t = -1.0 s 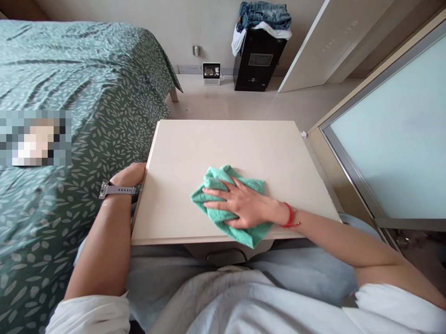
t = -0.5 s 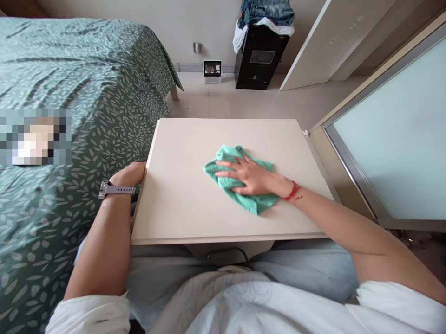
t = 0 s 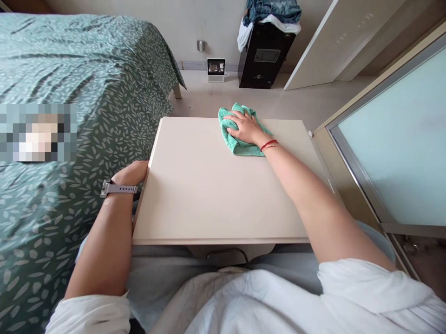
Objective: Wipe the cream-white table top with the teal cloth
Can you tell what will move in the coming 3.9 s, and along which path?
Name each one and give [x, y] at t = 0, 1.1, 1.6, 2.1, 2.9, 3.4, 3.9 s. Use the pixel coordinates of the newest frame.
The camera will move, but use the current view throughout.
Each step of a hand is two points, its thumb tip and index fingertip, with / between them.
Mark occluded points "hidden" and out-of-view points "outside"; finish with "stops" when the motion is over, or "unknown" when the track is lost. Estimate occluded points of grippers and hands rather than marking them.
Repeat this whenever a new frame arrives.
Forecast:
teal cleaning cloth: [242, 130] [248, 218] [247, 156] [248, 131] [260, 211] [261, 179] [257, 135]
right hand: [225, 131]/[221, 119] [243, 242]/[218, 226] [232, 163]/[219, 151] [230, 134]/[225, 121] [247, 222]/[226, 205] [243, 185]/[229, 170] [239, 134]/[235, 123]

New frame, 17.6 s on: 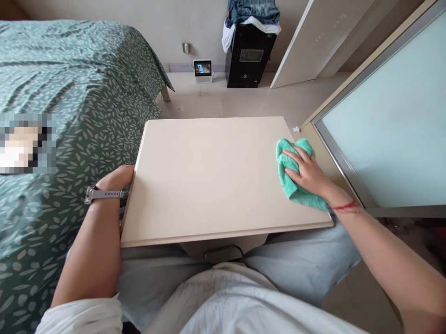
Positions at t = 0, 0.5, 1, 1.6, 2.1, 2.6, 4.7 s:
teal cleaning cloth: [300, 173] [315, 208] [288, 143] [245, 134] [160, 149] [184, 152] [192, 168]
right hand: [284, 167]/[277, 151] [297, 200]/[291, 181] [276, 135]/[278, 125] [226, 129]/[231, 117] [139, 155]/[137, 142] [170, 158]/[159, 143] [178, 174]/[166, 157]

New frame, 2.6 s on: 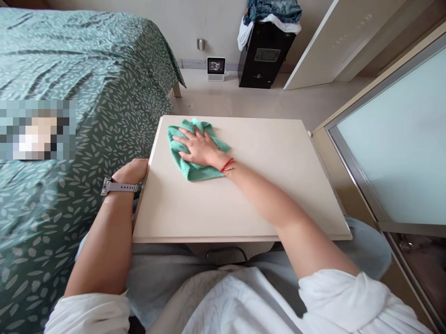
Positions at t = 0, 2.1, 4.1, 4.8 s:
teal cleaning cloth: [196, 149] [203, 166] [207, 178] [295, 190]
right hand: [181, 155]/[172, 139] [189, 171]/[178, 154] [189, 184]/[180, 162] [277, 175]/[282, 162]

